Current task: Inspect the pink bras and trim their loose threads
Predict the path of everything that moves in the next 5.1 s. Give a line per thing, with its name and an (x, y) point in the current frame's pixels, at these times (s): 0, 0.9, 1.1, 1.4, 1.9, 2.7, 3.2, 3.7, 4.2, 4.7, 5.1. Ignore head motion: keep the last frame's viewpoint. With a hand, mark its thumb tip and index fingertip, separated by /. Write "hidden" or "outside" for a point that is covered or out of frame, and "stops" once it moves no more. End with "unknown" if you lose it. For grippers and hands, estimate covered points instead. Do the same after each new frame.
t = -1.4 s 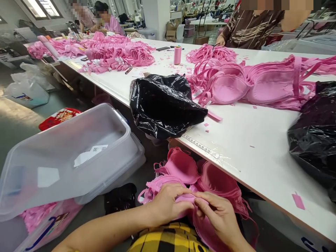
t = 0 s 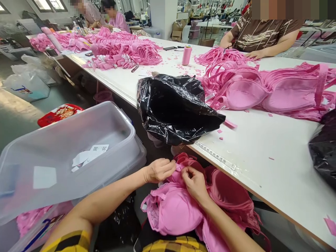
pink bra: (202, 178) (201, 184) (199, 183) (207, 181) (207, 181) (208, 181) (208, 180) (211, 182) (205, 183) stops
left hand: (171, 172)/(179, 171) (174, 178)/(179, 179) (177, 171)/(182, 174) (179, 172)/(183, 173) (182, 170)/(185, 170) (180, 168)/(184, 172) (182, 169)/(184, 174) (179, 168)/(183, 174) (180, 169)/(181, 173) stops
right hand: (183, 171)/(183, 178) (183, 167)/(181, 167) (184, 163)/(180, 163) (189, 173)/(185, 175) (186, 169)/(183, 171) (186, 171)/(183, 174) (185, 171)/(183, 175) (185, 172)/(182, 177) unknown

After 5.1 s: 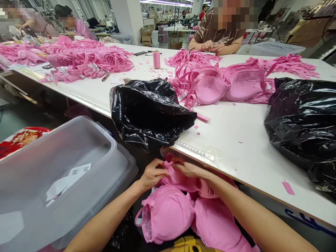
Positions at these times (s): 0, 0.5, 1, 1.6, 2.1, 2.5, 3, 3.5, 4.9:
pink bra: (193, 181) (192, 183) (190, 184) (190, 186) (188, 182) (188, 184) (190, 186) (190, 188) (188, 186)
left hand: (167, 173)/(171, 174) (169, 181)/(176, 182) (171, 178)/(173, 177) (168, 176)/(167, 180) (165, 174)/(164, 177) (168, 177)/(167, 181) (168, 179)/(167, 184) (169, 180)/(168, 184) (166, 176)/(166, 180)
right hand: (173, 164)/(170, 168) (173, 166)/(173, 171) (174, 165)/(169, 168) (172, 168)/(170, 173) (190, 178)/(185, 171) (183, 174)/(181, 179) (182, 172)/(180, 179) (180, 172)/(180, 178) (176, 174)/(178, 177)

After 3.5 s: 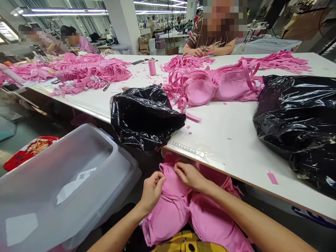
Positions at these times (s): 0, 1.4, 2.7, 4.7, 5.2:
pink bra: (188, 186) (179, 187) (189, 176) (199, 177) (199, 177)
left hand: (166, 178)/(166, 182) (163, 174)/(163, 178) (164, 174)/(162, 171) unknown
right hand: (176, 170)/(176, 176) (172, 172)/(174, 175) (183, 187)/(178, 189) unknown

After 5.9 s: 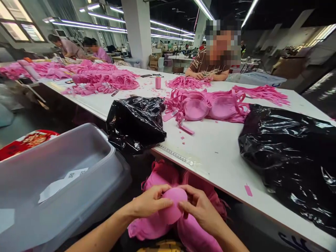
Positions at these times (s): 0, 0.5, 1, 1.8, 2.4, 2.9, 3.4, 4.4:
pink oval foam bra pad: (174, 204) (184, 206) (188, 209) (191, 202) (194, 208) (192, 210) (191, 208) (195, 218)
left hand: (172, 205)/(178, 198) (167, 202)/(183, 200) (190, 228)/(190, 204) (191, 207)/(193, 206) (191, 211)/(197, 211) (190, 209)/(191, 215) (191, 209)/(184, 208) (195, 220)/(199, 217)
right hand: (179, 201)/(174, 187) (192, 222)/(190, 198) (192, 220)/(188, 212) (194, 208)/(197, 203) (195, 204)/(190, 205) (196, 208)/(189, 209) (193, 215)/(189, 212) (195, 216)/(198, 219)

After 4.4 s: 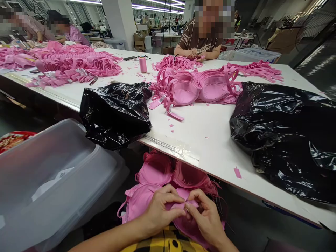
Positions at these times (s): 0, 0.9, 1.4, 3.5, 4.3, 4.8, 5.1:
pink oval foam bra pad: (185, 204) (177, 189) (180, 184) hidden hidden hidden hidden
left hand: (185, 207)/(188, 204) (171, 196)/(181, 193) (174, 198)/(183, 194) unknown
right hand: (184, 203)/(187, 205) (176, 193)/(168, 199) (178, 188)/(176, 200) (218, 177)/(213, 174) (206, 176)/(203, 172) stops

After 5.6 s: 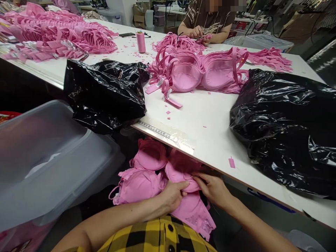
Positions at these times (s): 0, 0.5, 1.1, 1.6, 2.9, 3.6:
left hand: (192, 181)/(186, 183) (184, 188)/(186, 192) (189, 179)/(189, 184) (190, 179)/(192, 182) (187, 177)/(185, 172) (187, 183)/(183, 179)
right hand: (195, 177)/(189, 175) (197, 182)/(195, 181) (197, 184)/(192, 186) (199, 187)/(192, 184) (192, 176)/(191, 175) (199, 189)/(189, 181)

